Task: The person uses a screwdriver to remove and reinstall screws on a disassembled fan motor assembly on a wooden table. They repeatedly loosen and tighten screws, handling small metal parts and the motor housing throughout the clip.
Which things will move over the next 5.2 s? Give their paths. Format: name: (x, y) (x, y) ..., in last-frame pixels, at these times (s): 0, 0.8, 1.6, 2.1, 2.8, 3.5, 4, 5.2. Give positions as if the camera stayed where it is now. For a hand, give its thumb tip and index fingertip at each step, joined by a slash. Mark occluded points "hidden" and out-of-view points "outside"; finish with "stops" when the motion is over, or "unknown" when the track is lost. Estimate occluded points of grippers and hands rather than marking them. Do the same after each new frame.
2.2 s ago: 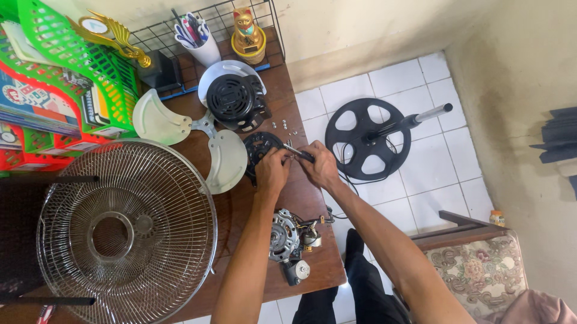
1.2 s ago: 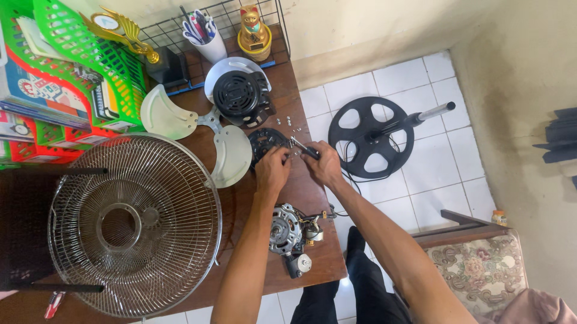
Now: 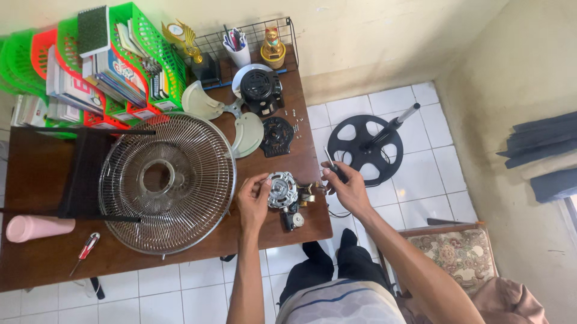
black-handled screwdriver: (335, 168) (341, 210) (305, 208) hidden hidden hidden hidden hidden
left hand: (269, 181)/(269, 175) (285, 227)/(279, 217) (287, 208)/(263, 183) (287, 205)/(268, 180) (287, 204)/(267, 178) (287, 204)/(265, 179) stops
right hand: (326, 171)/(323, 167) (338, 217)/(337, 210) (306, 214)/(304, 206) (301, 206)/(301, 199) (301, 206)/(307, 202) (300, 205)/(304, 205) (300, 205)/(303, 206) (301, 209)/(305, 210)

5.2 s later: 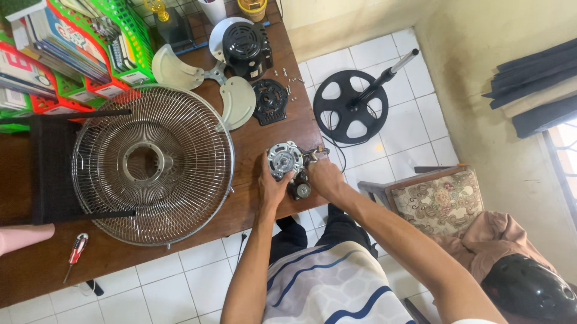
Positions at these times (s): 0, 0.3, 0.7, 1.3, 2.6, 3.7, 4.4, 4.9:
silver fan motor assembly: (285, 161) (285, 161) (284, 162) (285, 162) (292, 163) (297, 158) (294, 157) (291, 159)
left hand: (293, 173)/(265, 151) (293, 173)/(264, 151) (293, 174)/(263, 152) (292, 175)/(263, 152) (304, 184)/(298, 162) (310, 173)/(305, 165) (300, 170)/(296, 161) (300, 170)/(292, 162)
right hand: (311, 175)/(315, 176) (311, 177)/(312, 175) (306, 171)/(310, 167) (314, 173)/(314, 170) (310, 180)/(311, 165) (305, 175)/(302, 170) (304, 181)/(301, 165) (308, 180)/(301, 165)

